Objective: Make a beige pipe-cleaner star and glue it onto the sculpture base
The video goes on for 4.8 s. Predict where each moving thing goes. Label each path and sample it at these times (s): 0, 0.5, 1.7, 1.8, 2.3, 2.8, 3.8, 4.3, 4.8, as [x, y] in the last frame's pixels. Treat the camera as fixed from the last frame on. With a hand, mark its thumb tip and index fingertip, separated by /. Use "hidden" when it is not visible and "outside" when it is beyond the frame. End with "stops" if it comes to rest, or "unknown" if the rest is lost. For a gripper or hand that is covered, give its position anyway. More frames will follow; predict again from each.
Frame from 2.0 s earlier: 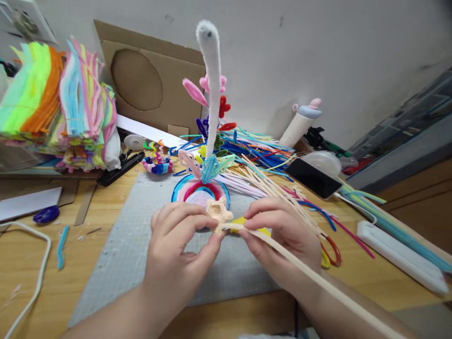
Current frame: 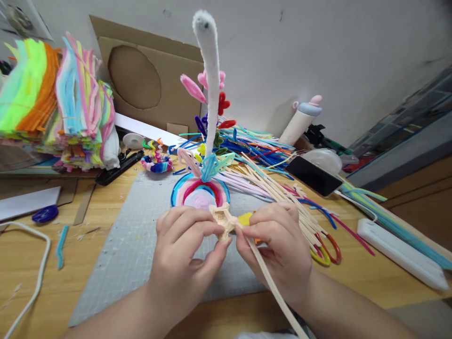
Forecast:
beige pipe-cleaner star with long tail: [224, 219] [224, 219] [233, 225] [234, 226] [234, 229] [233, 226] [228, 224] [231, 228] [232, 228]
left hand: [220, 231]/[224, 235] [217, 231]/[222, 233] [227, 237]/[230, 231] [229, 239]/[231, 232] [230, 244]/[232, 238] [224, 244]/[229, 246] [219, 237]/[227, 241] [222, 245]/[233, 249] [223, 244]/[234, 247]
right hand: [242, 228]/[244, 237] [242, 226]/[246, 228] [241, 229]/[233, 209] [242, 229]/[236, 209] [240, 236]/[234, 218] [237, 238]/[231, 218] [258, 216]/[251, 200] [244, 205]/[236, 201] [283, 190]/[280, 206]

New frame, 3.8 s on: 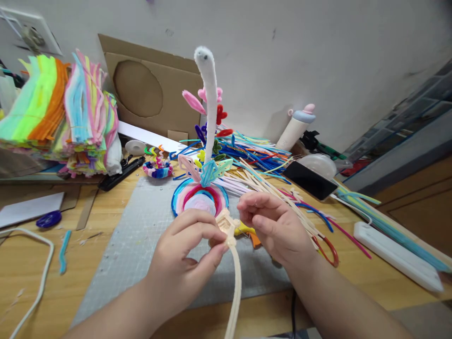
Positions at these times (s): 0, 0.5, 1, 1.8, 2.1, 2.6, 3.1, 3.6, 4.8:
beige pipe-cleaner star with long tail: [227, 227] [230, 230] [230, 230] [221, 220] [220, 219] [211, 212] [211, 214] [216, 218] [219, 222]
left hand: [218, 240]/[226, 243] [221, 247]/[231, 250] [222, 246]/[232, 248] [214, 234]/[222, 235] [211, 233]/[218, 233] [206, 226]/[211, 225] [208, 228]/[214, 225] [211, 232]/[220, 230] [214, 235]/[223, 236]
right hand: [254, 218]/[248, 204] [242, 209]/[235, 205] [277, 194]/[274, 209] [261, 192]/[250, 189] [257, 202]/[259, 192] [240, 227]/[241, 212] [232, 233]/[231, 233] [238, 233]/[233, 233] [240, 236]/[241, 240]

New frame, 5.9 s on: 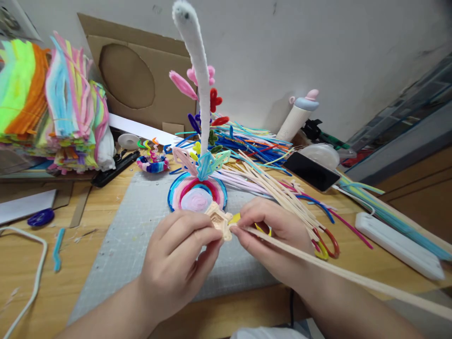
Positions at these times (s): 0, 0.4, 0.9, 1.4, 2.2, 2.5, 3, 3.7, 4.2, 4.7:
beige pipe-cleaner star with long tail: [220, 221] [220, 221] [222, 223] [222, 223] [223, 226] [226, 229] [230, 233] [228, 231] [228, 231] [219, 219]
left hand: [214, 238]/[222, 238] [214, 237]/[222, 237] [215, 239]/[226, 241] [215, 239]/[225, 241] [216, 238]/[227, 243] [218, 242]/[229, 247] [214, 245]/[230, 253] [219, 252]/[224, 248] [224, 246]/[224, 245] [215, 232]/[215, 235]
right hand: [236, 229]/[242, 234] [235, 228]/[242, 229] [233, 225]/[241, 229] [237, 223]/[247, 228] [231, 226]/[234, 216] [234, 235]/[225, 206] [236, 252]/[221, 198] [223, 256]/[219, 200] [224, 253]/[219, 201] [227, 248]/[227, 197]

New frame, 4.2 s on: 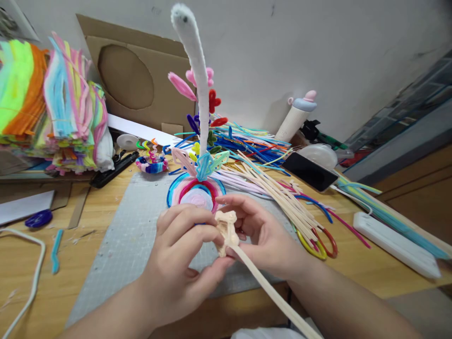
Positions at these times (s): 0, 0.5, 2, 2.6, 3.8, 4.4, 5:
beige pipe-cleaner star with long tail: [227, 232] [218, 220] [221, 219] [225, 225] [221, 222] [222, 223] [223, 228]
left hand: [222, 246]/[223, 245] [214, 232]/[214, 235] [214, 231]/[215, 234] [218, 240]/[220, 241] [211, 235]/[216, 238] [212, 235]/[218, 238] [216, 236]/[223, 239]
right hand: [222, 253]/[218, 202] [225, 248]/[225, 197] [236, 220]/[238, 221] [244, 238]/[223, 205] [231, 255]/[235, 205] [226, 228]/[218, 203] [229, 232]/[219, 207]

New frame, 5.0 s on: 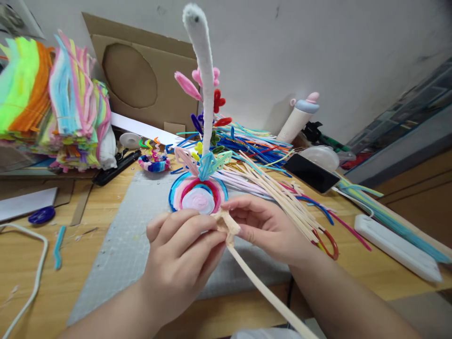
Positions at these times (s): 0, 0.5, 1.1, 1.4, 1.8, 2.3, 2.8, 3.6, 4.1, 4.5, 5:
beige pipe-cleaner star with long tail: [227, 227] [215, 215] [214, 215] [215, 217] [218, 218] [220, 219] [222, 220] [222, 219] [212, 211] [213, 216] [214, 217]
yellow hot glue gun: [238, 219] [238, 219] [238, 219] [238, 219] [238, 219] [238, 219] [238, 219] [238, 219] [251, 221] [269, 218] [309, 210]
left hand: [219, 235]/[226, 238] [209, 225]/[214, 229] [209, 224]/[212, 231] [209, 225]/[212, 233] [213, 227]/[216, 234] [216, 230]/[219, 237] [217, 230]/[219, 236] [215, 229]/[219, 234] [206, 220]/[209, 228] [207, 227]/[211, 236] [209, 227]/[213, 238]
right hand: [233, 231]/[223, 206] [231, 251]/[228, 237] [233, 249]/[227, 251] [234, 239]/[230, 243] [234, 232]/[233, 235] [235, 230]/[237, 235] [232, 229]/[236, 230] [231, 227]/[238, 231] [258, 231]/[265, 227] unknown

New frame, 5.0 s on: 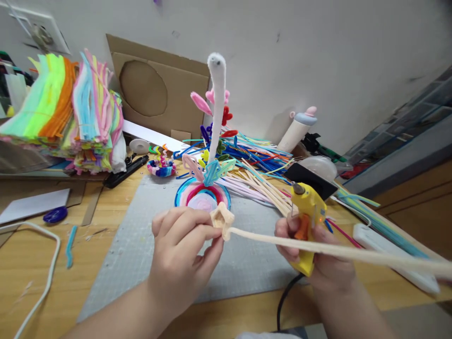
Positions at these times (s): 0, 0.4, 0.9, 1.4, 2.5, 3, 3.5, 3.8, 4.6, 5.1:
yellow hot glue gun: [309, 215] [291, 236] [290, 243] [291, 243] [283, 244] [274, 239] [267, 236] [264, 234] [260, 233] [260, 233]
right hand: [314, 228]/[289, 227] [292, 248]/[276, 249] [283, 258]/[269, 252] [285, 258]/[271, 256] [280, 259]/[269, 258] unknown

